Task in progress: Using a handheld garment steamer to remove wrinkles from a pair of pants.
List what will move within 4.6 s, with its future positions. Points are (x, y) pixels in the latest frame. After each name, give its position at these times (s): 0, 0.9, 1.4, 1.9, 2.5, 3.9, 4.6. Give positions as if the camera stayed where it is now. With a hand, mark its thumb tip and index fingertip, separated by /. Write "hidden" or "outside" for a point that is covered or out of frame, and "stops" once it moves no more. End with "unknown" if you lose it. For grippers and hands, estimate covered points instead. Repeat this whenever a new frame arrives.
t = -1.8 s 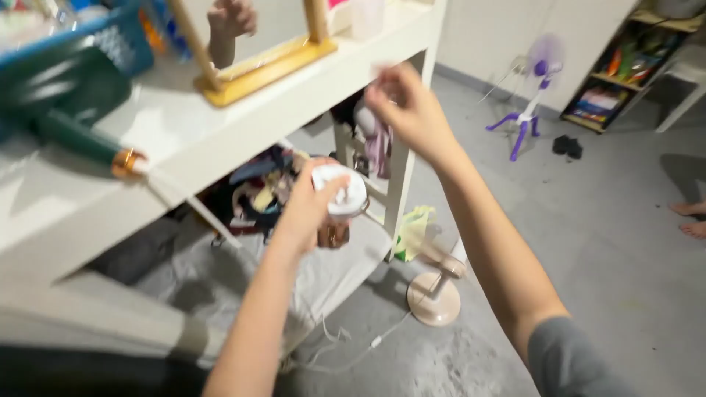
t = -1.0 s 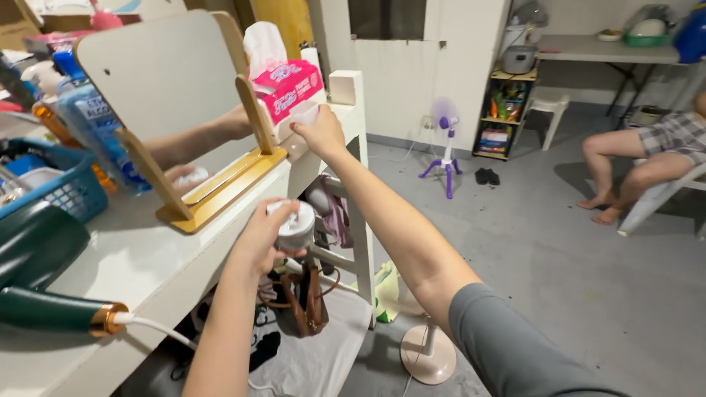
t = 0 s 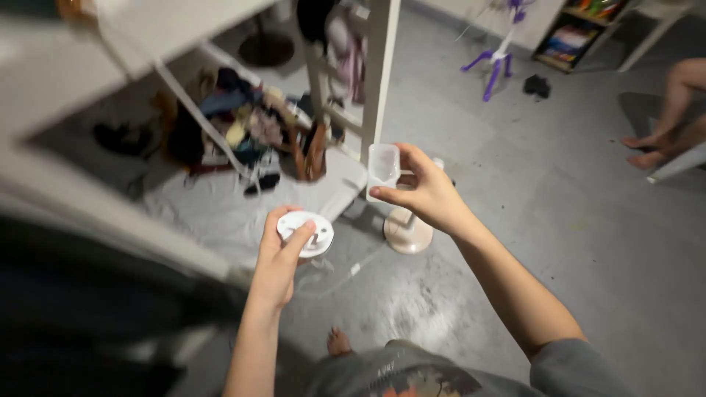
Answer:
clear water tank with white lid: (306, 234) (316, 361) outside outside outside outside outside
small translucent measuring cup: (384, 171) (347, 328) (286, 382) outside outside outside outside
left hand: (308, 225)/(299, 209) (317, 352)/(299, 343) outside/(261, 387) outside outside outside outside
right hand: (376, 189)/(384, 148) (358, 340)/(349, 287) (302, 388)/(296, 338) outside/(274, 352) outside/(261, 359) outside/(247, 364) (269, 393)/(246, 368)

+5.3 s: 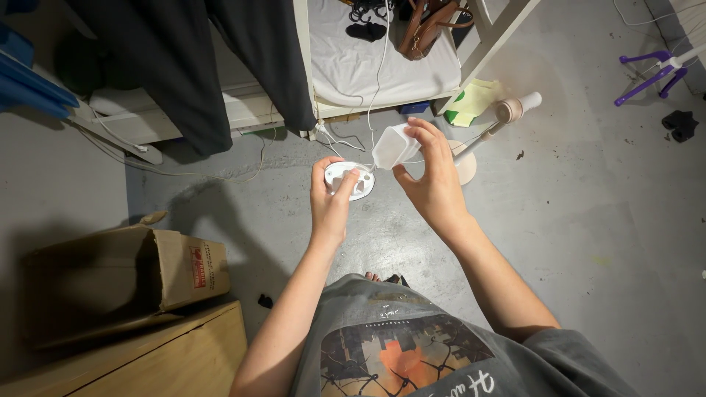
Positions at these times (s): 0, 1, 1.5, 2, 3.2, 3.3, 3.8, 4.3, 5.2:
small translucent measuring cup: (395, 147) (395, 146) (396, 146) (394, 146) (393, 146) (394, 145) (393, 146) (392, 145) (381, 152)
right hand: (395, 167)/(408, 130) (398, 166)/(409, 131) (398, 166)/(408, 131) (398, 166)/(405, 133) (399, 165)/(398, 137) (399, 163)/(397, 137) (400, 166)/(393, 141) (398, 166)/(390, 143) (390, 172)/(374, 156)

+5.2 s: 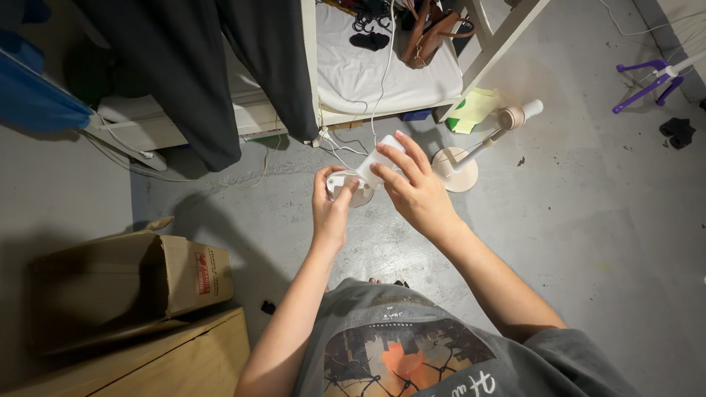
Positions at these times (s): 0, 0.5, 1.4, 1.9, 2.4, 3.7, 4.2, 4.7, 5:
clear water tank with white lid: (350, 189) (338, 189) (321, 163) (357, 71) outside outside (315, 49) (300, 122) (299, 150)
small translucent measuring cup: (378, 161) (375, 155) (356, 132) (423, 19) hidden outside hidden hidden hidden
green handheld garment steamer: hidden hidden hidden hidden outside outside (348, 6) (325, 87) (312, 106)
left hand: (354, 181)/(342, 170) (345, 181)/(331, 170) (335, 157)/(317, 144) (373, 66)/(353, 51) outside outside (336, 68)/(306, 22) (318, 136)/(294, 99) (288, 136)/(291, 129)
right hand: (388, 180)/(373, 165) (374, 179)/(384, 137) (350, 157)/(372, 120) (411, 50)/(429, 16) outside outside (367, 74)/(373, 42) (349, 139)/(350, 114) (345, 145)/(339, 123)

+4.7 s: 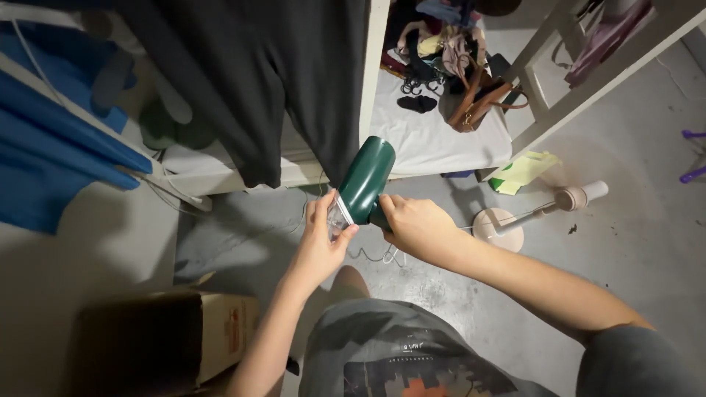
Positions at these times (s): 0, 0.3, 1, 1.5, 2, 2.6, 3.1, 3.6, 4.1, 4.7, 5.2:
clear water tank with white lid: (338, 215) (333, 240) (297, 218) (357, 185) (350, 168) (328, 177) (288, 181) (276, 174) (261, 187) (256, 185) (255, 184)
green handheld garment steamer: (365, 180) (350, 197) (305, 180) (355, 140) (329, 127) (296, 144) (255, 142) (247, 132) (226, 146) (238, 147) (231, 147)
black pants: (254, 66) (254, 66) (254, 66) (241, 34) (240, 40) (240, 44) (224, 43) (210, 47) stops
left hand: (355, 230)/(333, 192) (324, 228)/(326, 216) (279, 193)/(285, 192) (287, 144)/(294, 140) (275, 126)/(262, 107) (221, 119)/(218, 124) (195, 141)/(177, 135) (178, 142)/(166, 135) (172, 142)/(163, 133) (166, 142)/(156, 133) (163, 141)/(154, 132)
right hand: (388, 234)/(390, 209) (382, 237)/(377, 215) (319, 221)/(323, 198) (338, 194)/(347, 180) (337, 179)/(333, 165) (316, 191)/(324, 158) (287, 182)/(287, 147) (280, 168)/(286, 148) (268, 171)/(267, 150) (278, 177)/(270, 157) (268, 179)/(265, 156)

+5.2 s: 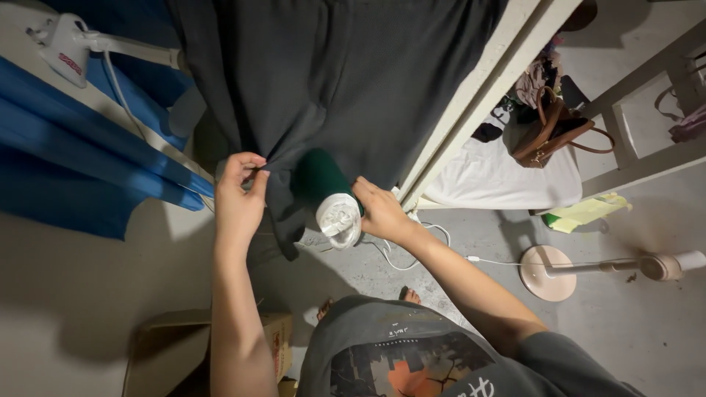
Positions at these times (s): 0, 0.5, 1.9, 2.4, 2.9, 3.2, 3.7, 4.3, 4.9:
clear water tank with white lid: (339, 219) (335, 227) (432, 159) (468, 138) (472, 130) (459, 143) (474, 184) (461, 212) (498, 125)
green handheld garment steamer: (321, 179) (315, 178) (426, 112) (474, 86) (474, 69) (459, 87) (466, 125) (451, 154) (477, 72)
black pants: (325, 88) (324, 90) (334, 78) (332, 64) (309, 66) (313, 69) (321, 77) (319, 87) (321, 81)
left hand: (266, 172)/(260, 162) (267, 171)/(260, 161) (299, 149)/(293, 145) (364, 163)/(357, 153) (341, 134)/(340, 136) (366, 158)/(361, 151) (407, 204)/(403, 191) (407, 214)/(404, 207) (389, 210)/(390, 208)
right hand: (351, 215)/(353, 193) (346, 215)/(350, 195) (418, 169)/(443, 139) (449, 147)/(482, 121) (446, 146)/(472, 117) (435, 155)/(468, 121) (452, 196)/(474, 167) (443, 221)/(460, 193) (463, 152)/(479, 125)

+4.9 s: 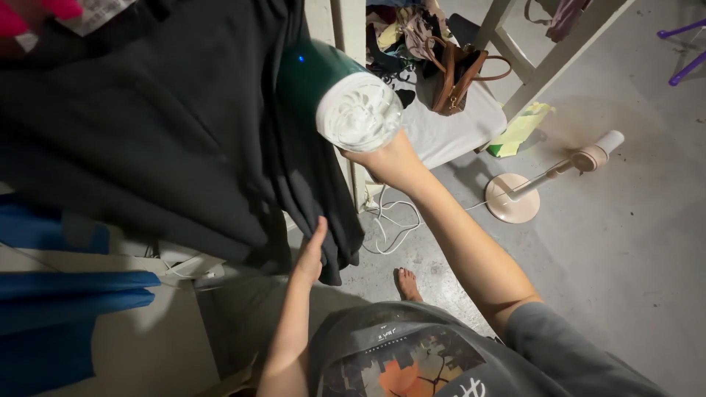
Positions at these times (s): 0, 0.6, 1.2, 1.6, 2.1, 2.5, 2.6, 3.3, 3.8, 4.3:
clear water tank with white lid: (360, 112) (389, 134) (363, 195) (356, 205) (350, 237) (342, 236) (347, 239) (347, 178) (335, 149) (334, 138)
green handheld garment steamer: (313, 75) (338, 99) (323, 157) (318, 161) (315, 185) (310, 181) (314, 184) (322, 134) (314, 108) (313, 97)
left hand: (324, 222)/(328, 216) (320, 220)/(316, 212) (334, 211)/(325, 204) (332, 212)/(322, 206) (319, 214)/(324, 204) (320, 208)/(329, 201) (318, 207)/(329, 200) (344, 216)/(332, 204) (344, 221)/(336, 206) (338, 222)/(330, 208)
right hand: (343, 151)/(344, 120) (356, 163)/(358, 136) (350, 216)/(352, 185) (344, 225)/(349, 186) (341, 255)/(348, 194) (335, 253)/(347, 192) (338, 254)/(349, 193) (334, 198)/(344, 168) (319, 175)/(326, 147) (322, 166)/(327, 134)

